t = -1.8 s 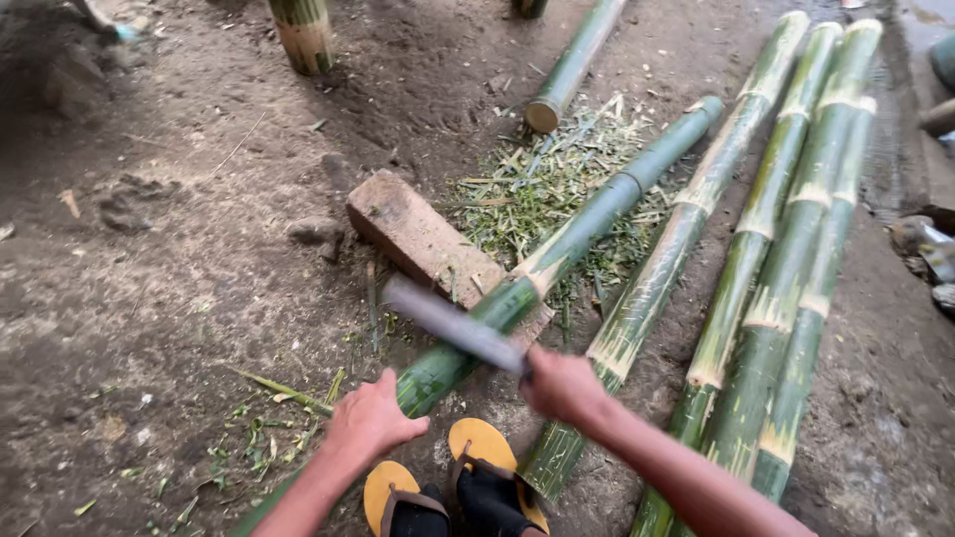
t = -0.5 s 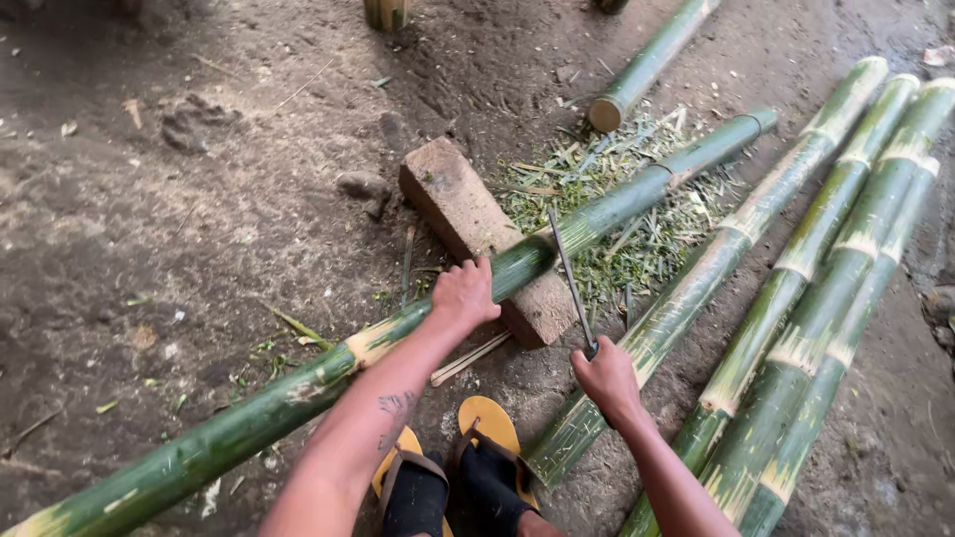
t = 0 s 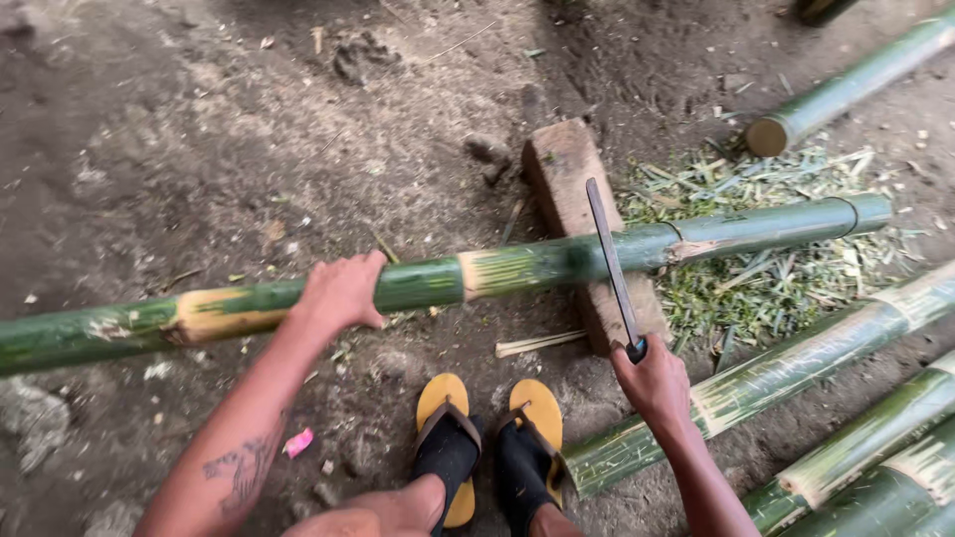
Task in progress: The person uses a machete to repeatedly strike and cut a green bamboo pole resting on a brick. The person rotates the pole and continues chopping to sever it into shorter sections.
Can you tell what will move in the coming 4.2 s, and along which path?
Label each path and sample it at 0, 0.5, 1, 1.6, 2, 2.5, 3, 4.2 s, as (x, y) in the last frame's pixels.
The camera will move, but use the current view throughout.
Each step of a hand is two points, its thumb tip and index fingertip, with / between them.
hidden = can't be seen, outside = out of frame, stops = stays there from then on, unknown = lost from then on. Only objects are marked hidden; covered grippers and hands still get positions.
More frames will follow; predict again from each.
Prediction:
long green bamboo pole: (433, 282) (446, 283) (503, 304) (502, 301) (506, 300) (484, 314) (496, 305) (507, 304)
steel machete with dark handle: (616, 276) (597, 292) (625, 292) (589, 278) (582, 279) (540, 326) (558, 302) (602, 287)
left hand: (379, 322)/(376, 267) (431, 316)/(424, 261) (488, 335)/(484, 288) (479, 332)/(463, 286) (479, 334)/(465, 293) (456, 341)/(442, 291) (477, 338)/(466, 283) (484, 332)/(467, 298)
right hand: (617, 346)/(642, 350) (599, 360)/(629, 364) (632, 349)/(651, 364) (599, 325)/(614, 356) (602, 327)/(628, 339) (579, 357)/(609, 368) (587, 349)/(613, 367) (602, 334)/(629, 356)

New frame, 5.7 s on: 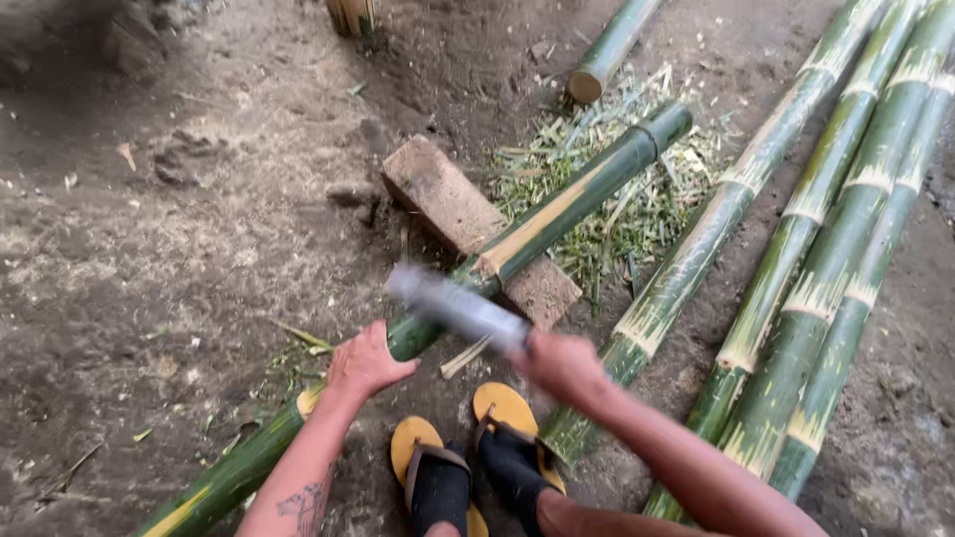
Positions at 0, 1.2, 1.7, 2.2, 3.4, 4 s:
steel machete with dark handle: (472, 313) (486, 290) (461, 328) (493, 301) (484, 318) (545, 245)
left hand: (416, 366)/(385, 349) (416, 357)/(386, 336) (416, 358)/(389, 331) (414, 359)/(386, 336) (405, 389)/(377, 347) (422, 368)/(389, 343)
right hand: (508, 343)/(538, 350) (520, 338)/(547, 349) (510, 354)/(538, 357) (539, 337)/(566, 338) (546, 367)/(551, 343) (575, 299)/(596, 303)

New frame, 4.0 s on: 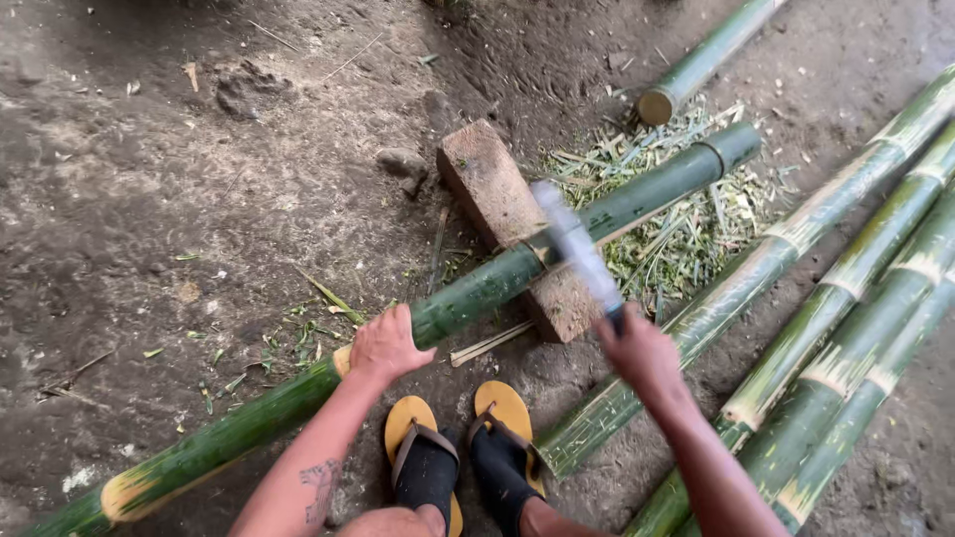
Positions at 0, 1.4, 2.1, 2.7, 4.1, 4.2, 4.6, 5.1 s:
steel machete with dark handle: (582, 258) (533, 258) (523, 270) (546, 269) (552, 254) (548, 245) (627, 218) (567, 237)
left hand: (433, 351)/(405, 319) (424, 341)/(400, 313) (421, 344)/(404, 318) (425, 371)/(394, 338) (420, 361)/(396, 329) (421, 363)/(400, 331) (422, 362)/(400, 327) (421, 355)/(414, 334)
right hand: (601, 318)/(619, 327) (555, 316)/(581, 308) (551, 333)/(580, 329) (562, 329)/(590, 325) (563, 307)/(592, 303) (565, 302)/(590, 302) (633, 272)/(654, 280) (572, 298)/(597, 298)

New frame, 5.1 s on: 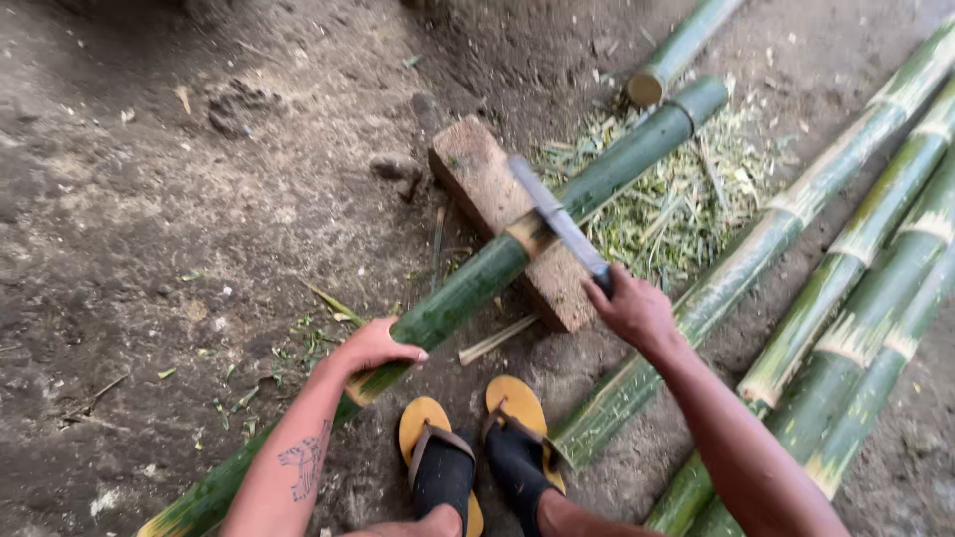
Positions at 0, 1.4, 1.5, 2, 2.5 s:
long green bamboo pole: (428, 321) (453, 306) (437, 332) (434, 328) (427, 328)
steel machete with dark handle: (564, 227) (472, 336) (558, 252) (557, 240) (583, 220)
left hand: (427, 356)/(420, 336) (426, 372)/(394, 355) (428, 375)/(397, 347) (426, 363)/(402, 335) (427, 370)/(412, 338)
right hand: (574, 287)/(600, 285) (531, 371)/(549, 344) (574, 308)/(601, 304) (576, 295)/(606, 289) (590, 276)/(613, 278)

